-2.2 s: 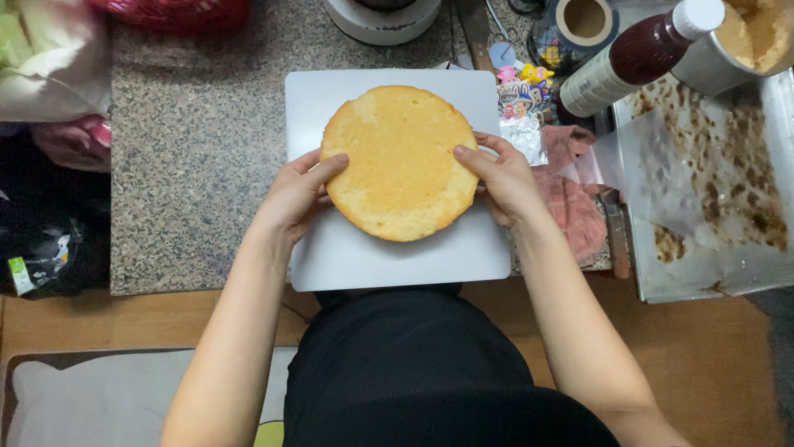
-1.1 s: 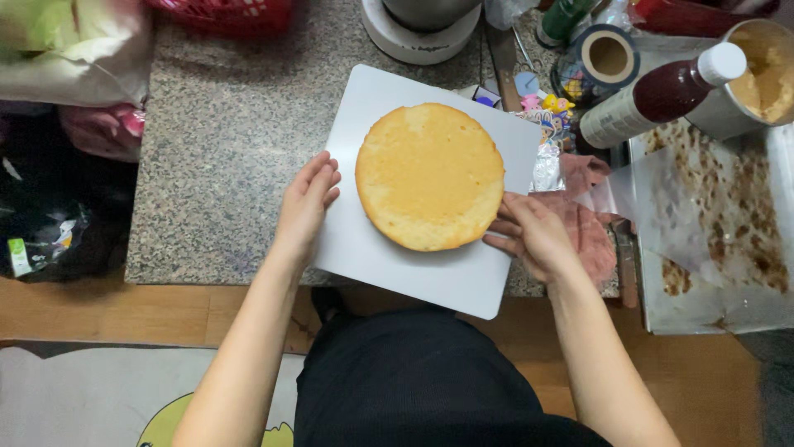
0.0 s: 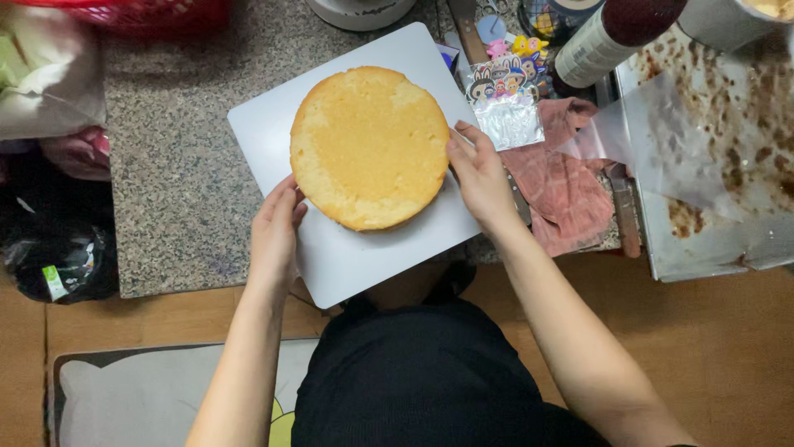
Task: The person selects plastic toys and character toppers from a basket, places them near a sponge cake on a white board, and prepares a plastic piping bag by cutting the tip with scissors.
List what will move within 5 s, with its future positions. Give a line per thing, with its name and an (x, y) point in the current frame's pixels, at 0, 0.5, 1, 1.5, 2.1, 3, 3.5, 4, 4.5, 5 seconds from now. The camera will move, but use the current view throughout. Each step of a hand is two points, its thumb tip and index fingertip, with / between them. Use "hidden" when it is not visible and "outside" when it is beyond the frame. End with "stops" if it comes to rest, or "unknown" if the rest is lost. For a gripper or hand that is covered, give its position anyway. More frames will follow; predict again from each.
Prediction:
golden-topped sponge cake layer: (370, 148) (365, 147) (379, 141) (375, 145) (369, 158) (654, 193) outside outside outside outside
left hand: (287, 191)/(298, 173) (310, 229)/(305, 213) (280, 204)/(274, 181) (296, 190)/(292, 170) (320, 187)/(296, 161) (588, 191)/(565, 140) (623, 196)/(607, 163) (610, 217)/(607, 205) (589, 224)/(585, 215) (616, 169)/(633, 186)
right hand: (455, 143)/(460, 124) (484, 143)/(480, 129) (462, 151)/(461, 133) (449, 139)/(464, 120) (429, 150)/(453, 117) (726, 209)/(746, 175) outside (776, 170)/(782, 145) (649, 179)/(682, 138) (719, 186)/(747, 162)

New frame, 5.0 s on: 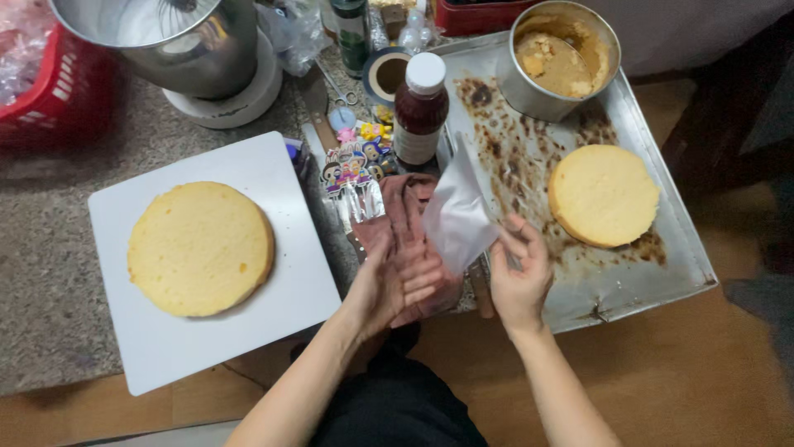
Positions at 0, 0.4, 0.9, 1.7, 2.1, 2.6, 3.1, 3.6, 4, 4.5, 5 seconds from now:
clear plastic piping bag: (459, 214) (400, 262) (368, 340) (364, 297) (373, 276) (384, 269) (386, 284) (396, 304) (388, 302) (380, 307) (369, 306)
small metal scissors: (336, 88) (336, 88) (336, 88) (336, 88) (336, 88) (332, 85) (326, 79) (455, 251) (454, 269) (433, 286) (406, 279)
left hand: (389, 241)/(427, 251) (351, 283)/(366, 265) (265, 344)/(264, 304) (318, 216)/(339, 221) (320, 217)/(323, 205) (337, 209)/(351, 214) (349, 227)/(363, 230) (376, 264)/(380, 265) (368, 262)/(377, 261) (365, 266)/(377, 263) (358, 271)/(368, 272)
right hand: (493, 245)/(507, 222) (445, 314)/(462, 281) (429, 307)/(463, 292) (345, 120)/(346, 117) (347, 92)/(347, 96) (345, 85)/(354, 81) (322, 95)/(321, 98) (442, 267)/(431, 244) (467, 281)/(452, 262) (451, 332)/(435, 285) (427, 327)/(409, 283)

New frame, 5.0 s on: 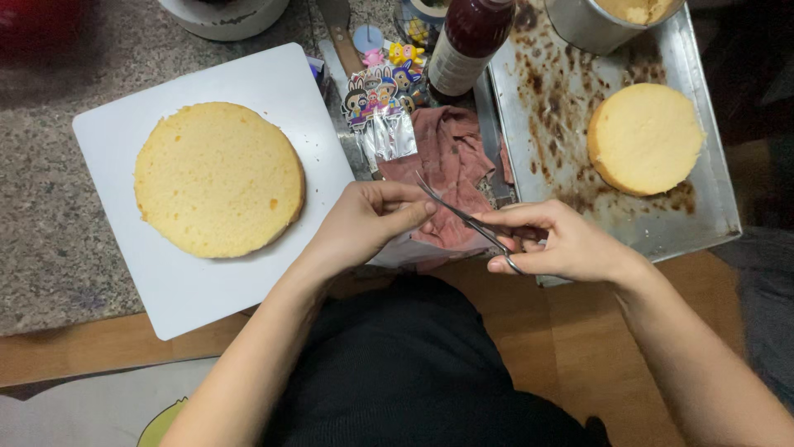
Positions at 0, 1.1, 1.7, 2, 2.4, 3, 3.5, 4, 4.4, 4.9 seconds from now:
clear plastic piping bag: (419, 248) (421, 248) (424, 244) (421, 244) (422, 246) (420, 246) (420, 248) (424, 248) (441, 242) (448, 241)
small metal scissors: (469, 221) (468, 222) (466, 219) (474, 222) (468, 219) (466, 220) (465, 222) (467, 225) (482, 167) (450, 156)
left hand: (427, 210)/(433, 212) (430, 210)/(434, 211) (425, 212)/(430, 205) (424, 207)/(430, 206) (425, 206)/(429, 212) (421, 207)/(427, 212) (423, 209)/(426, 215) (423, 210)/(427, 217) (433, 210)/(438, 199) (447, 216)/(439, 212)
right hand: (496, 272)/(472, 225) (491, 273)/(467, 229) (489, 272)/(466, 227) (492, 270)/(468, 233) (491, 269)/(470, 232) (489, 269)/(465, 230) (489, 271)/(466, 234) (493, 271)/(470, 236) (489, 209)/(486, 185) (456, 184)/(472, 166)

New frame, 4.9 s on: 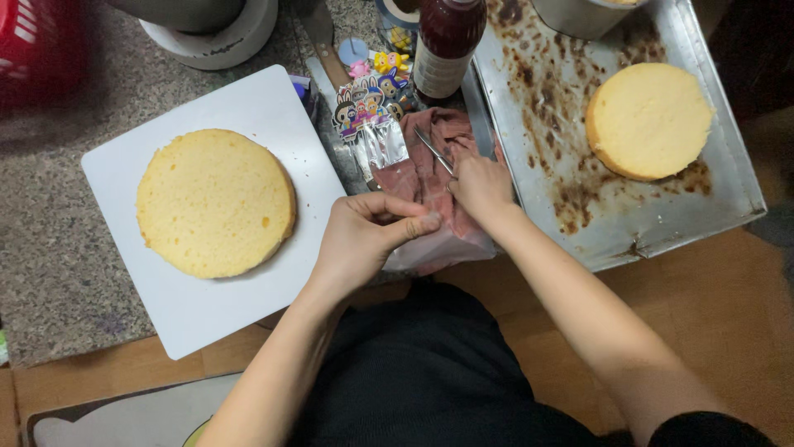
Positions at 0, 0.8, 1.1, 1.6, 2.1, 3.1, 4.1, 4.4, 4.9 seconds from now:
clear plastic piping bag: (434, 246) (423, 249) (459, 273) (463, 231) (446, 225) (448, 240) (450, 226) (501, 213) (457, 201)
small metal scissors: (442, 159) (480, 183) stops
left hand: (430, 221)/(424, 218) (413, 194)/(423, 192) (416, 199)/(426, 198) (426, 194)/(440, 193) (395, 187)/(396, 167) (404, 197)/(447, 214) (408, 143)/(436, 156) (417, 157)/(459, 173) (414, 190)/(425, 184)
right hand: (452, 185)/(466, 166) (454, 261)/(453, 216) (483, 248)/(481, 221) (567, 234)/(613, 210) (512, 238)/(506, 229) (470, 233)/(462, 221) (507, 236)/(467, 229) (563, 206)/(515, 198) (499, 221)/(483, 194)

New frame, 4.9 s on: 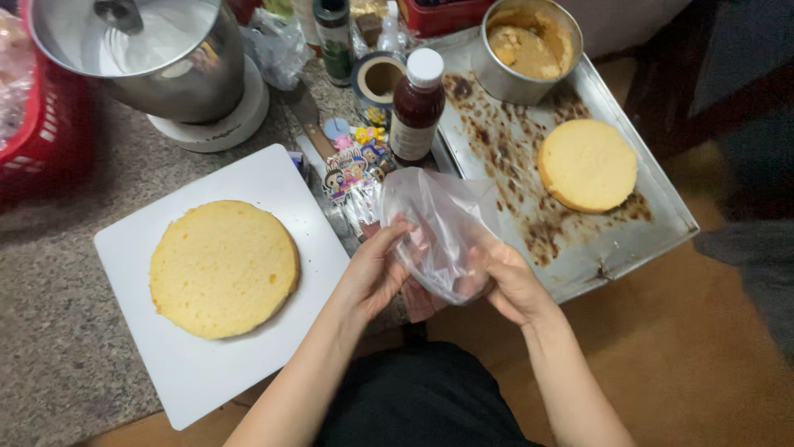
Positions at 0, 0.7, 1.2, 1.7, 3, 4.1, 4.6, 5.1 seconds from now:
clear plastic piping bag: (440, 233) (402, 226) (398, 207) (413, 226) (521, 295) (580, 263) stops
left hand: (402, 227)/(411, 221) (327, 269)/(298, 211) (347, 256)/(306, 187) (358, 218)/(346, 169) (469, 251)/(481, 225) (408, 266)/(413, 250) (351, 300)/(355, 279) (125, 331)/(111, 321)
right hand: (480, 247)/(463, 227) (436, 166)/(425, 166) (452, 192)/(407, 197) (484, 235)/(462, 230) (587, 253)/(560, 257) (439, 225)/(445, 217) (426, 217)/(432, 197) (321, 230)/(329, 208)

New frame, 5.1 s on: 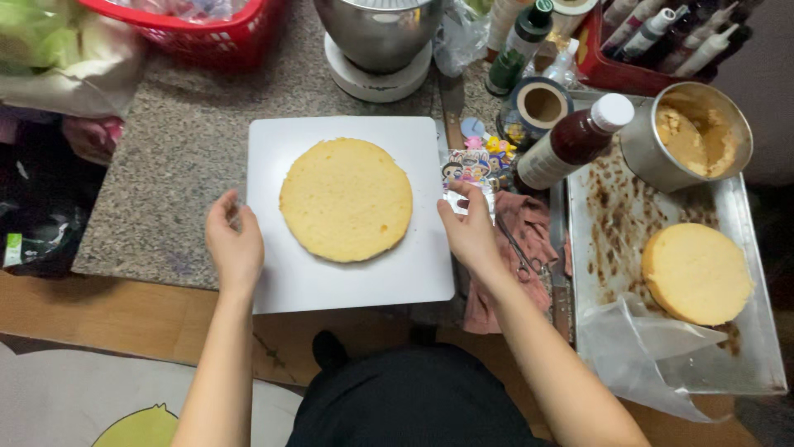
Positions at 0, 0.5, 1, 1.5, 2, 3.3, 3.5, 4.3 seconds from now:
white square cake board: (349, 212) (343, 211) (344, 218) (341, 198) stops
red plastic basket of toys: (192, 17) (192, 17) (192, 17) (192, 17) outside (163, 30) stops
bag of blonde plastic dolls: outside outside outside outside outside (286, 17) (290, 18) outside
left hand: (253, 208)/(243, 194) (254, 204)/(264, 203) (254, 201)/(265, 201) (184, 102)/(177, 75) (124, 47)/(132, 17) outside outside outside
right hand: (444, 204)/(456, 189) (428, 205)/(426, 207) (438, 206)/(456, 202) (287, 157)/(284, 142) (79, 91)/(77, 75) outside outside (74, 55)/outside

